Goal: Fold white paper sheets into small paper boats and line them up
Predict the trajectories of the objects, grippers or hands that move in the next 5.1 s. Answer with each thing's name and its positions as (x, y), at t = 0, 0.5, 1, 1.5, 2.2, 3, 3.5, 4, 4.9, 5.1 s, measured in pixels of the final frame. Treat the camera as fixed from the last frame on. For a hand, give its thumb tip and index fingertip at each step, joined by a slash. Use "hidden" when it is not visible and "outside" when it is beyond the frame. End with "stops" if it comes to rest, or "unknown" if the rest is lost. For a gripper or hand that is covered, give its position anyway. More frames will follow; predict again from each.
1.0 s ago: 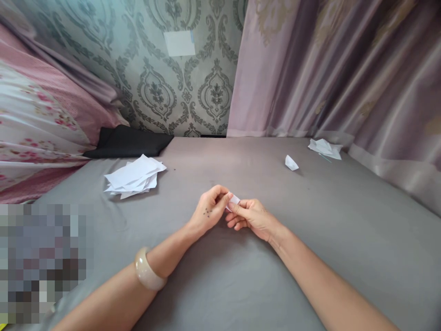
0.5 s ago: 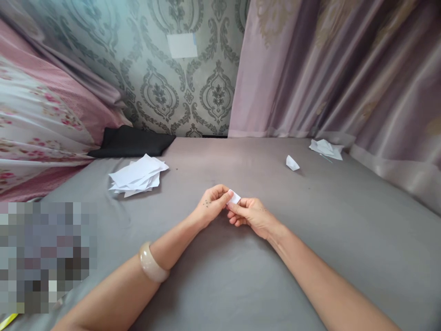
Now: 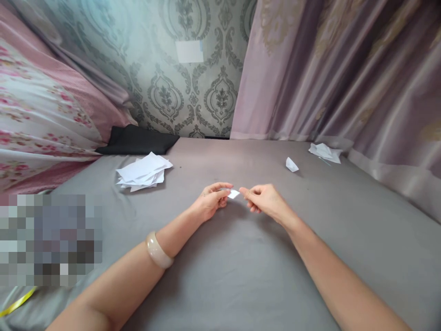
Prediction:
left hand: (234, 191)/(233, 188) (232, 190)/(232, 196) (234, 194)/(237, 192) (234, 195)/(238, 194) (234, 197)/(237, 195) (229, 198)/(232, 197) (227, 200)/(234, 203) (231, 202)/(234, 205) (236, 196)/(232, 196) (236, 196)/(231, 196)
right hand: (238, 192)/(241, 202) (238, 195)/(233, 197) (239, 194)/(233, 190) (240, 193)/(232, 192) (239, 194)/(232, 200) (240, 195)/(232, 194) (246, 195)/(239, 193) (250, 199)/(239, 192) (242, 198)/(241, 201) (241, 198)/(242, 203)

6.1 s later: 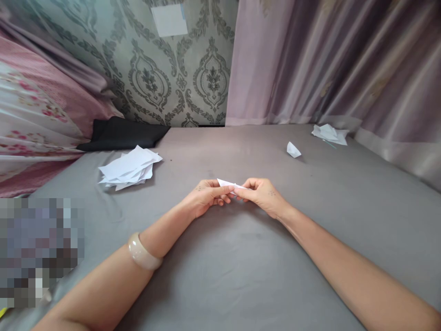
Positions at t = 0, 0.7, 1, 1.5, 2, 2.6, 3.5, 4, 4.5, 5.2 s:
small white paper boat: (230, 187) (230, 189) (230, 190) (231, 186) (230, 183) (224, 185) (229, 183) (235, 188) (233, 197) (235, 201)
left hand: (235, 188)/(235, 190) (234, 189)/(232, 192) (235, 191)/(231, 195) (232, 185)/(230, 192) (229, 177)/(227, 188) (220, 170)/(219, 179) (229, 175)/(227, 177) (232, 181)/(236, 183) (233, 191)/(235, 189) (236, 191)/(237, 197)
right hand: (234, 189)/(240, 192) (236, 193)/(236, 199) (235, 195)/(237, 201) (233, 191)/(235, 197) (229, 193)/(231, 197) (229, 193)/(224, 199) (235, 195)/(230, 197) (238, 189)/(234, 196) (234, 196)/(234, 203) (237, 188)/(232, 188)

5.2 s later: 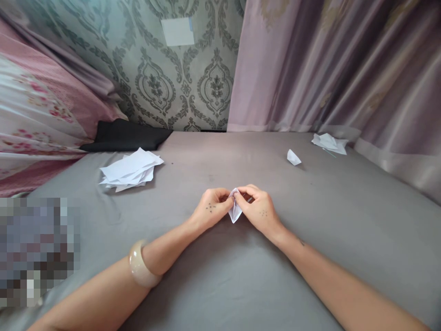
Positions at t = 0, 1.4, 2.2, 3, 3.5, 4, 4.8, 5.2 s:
small white paper boat: (235, 207) (237, 207) (229, 192) (235, 196) (233, 199) (234, 202) (235, 201) (237, 200)
left hand: (236, 197)/(237, 203) (231, 194)/(232, 198) (220, 186)/(223, 181) (226, 194)/(227, 201) (226, 197)/(229, 199) (227, 199)/(230, 202) (232, 208)/(234, 202) (229, 200)/(232, 202)
right hand: (237, 193)/(232, 193) (235, 193)/(230, 192) (234, 197)/(225, 200) (245, 194)/(241, 197) (241, 198)/(239, 201) (241, 203)/(240, 205) (242, 205)/(242, 204) (238, 199)/(240, 201)

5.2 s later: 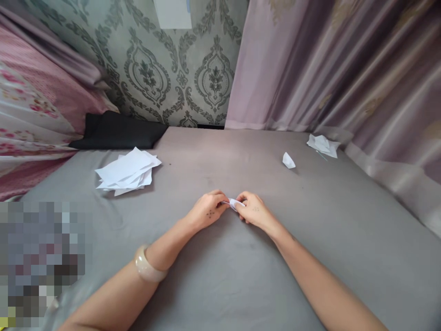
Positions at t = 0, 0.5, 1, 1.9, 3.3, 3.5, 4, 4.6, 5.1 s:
small white paper boat: (234, 204) (233, 202) (233, 201) (232, 202) (232, 204) (234, 204) (233, 202) (227, 198) (231, 192)
left hand: (227, 205)/(230, 206) (226, 206)/(227, 206) (226, 207)/(230, 207) (228, 205)/(236, 209) (228, 208)/(231, 211) (227, 207)/(230, 210) (226, 204)/(229, 207) (215, 198)/(225, 192) (222, 187)/(221, 182)

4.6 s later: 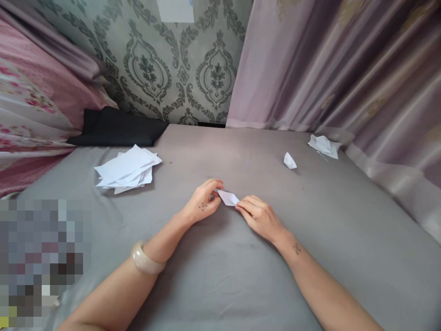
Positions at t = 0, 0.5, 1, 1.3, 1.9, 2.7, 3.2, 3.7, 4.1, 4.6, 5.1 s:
small white paper boat: (228, 198) (232, 192) (280, 158) stops
white paper sheet: hidden hidden hidden hidden (127, 164) (135, 162) (139, 157) (164, 147) (244, 213) (251, 195) (239, 203)
left hand: (216, 197)/(226, 191) (223, 187)/(222, 181) (219, 184)/(218, 183) (219, 184)/(218, 184) (218, 185)/(219, 186) (151, 159)/(135, 152) (150, 163)/(135, 159) (162, 143)/(167, 144) (239, 200)/(242, 200) (233, 202)/(233, 201) (218, 208)/(229, 210)
right hand: (240, 208)/(235, 209) (244, 199)/(239, 202) (282, 167)/(278, 167) (280, 168)/(279, 163) (257, 197)/(253, 191) (244, 204)/(240, 202) (244, 204)/(240, 202) (242, 204)/(238, 203) (256, 197)/(248, 204) (257, 204)/(253, 201) (257, 216)/(242, 212)

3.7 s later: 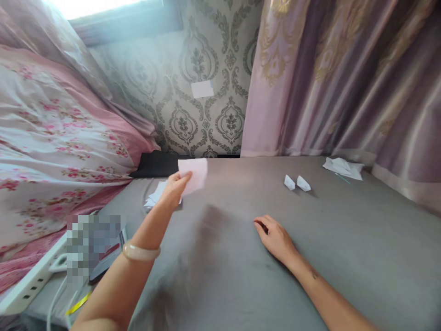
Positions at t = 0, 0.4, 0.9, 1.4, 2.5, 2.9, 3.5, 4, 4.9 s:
white paper sheet: (193, 175) (254, 226) (257, 209) (252, 221) (251, 218) (253, 218) (250, 218) (252, 218) (248, 220)
left hand: (191, 172)/(194, 173) (251, 217)/(255, 219) (246, 218)/(246, 218) (234, 227)/(244, 230) (241, 222)/(236, 231) (242, 224)/(246, 219) (237, 230)/(244, 221) (246, 230)/(246, 231) (240, 231)/(241, 236)
right hand: (256, 223)/(252, 223) (266, 214)/(260, 223) (267, 220)/(264, 218) (271, 236)/(256, 232) (264, 223)/(269, 232) (263, 223)/(269, 229) (251, 237)/(247, 218) (265, 219)/(259, 211) (258, 236)/(249, 227)

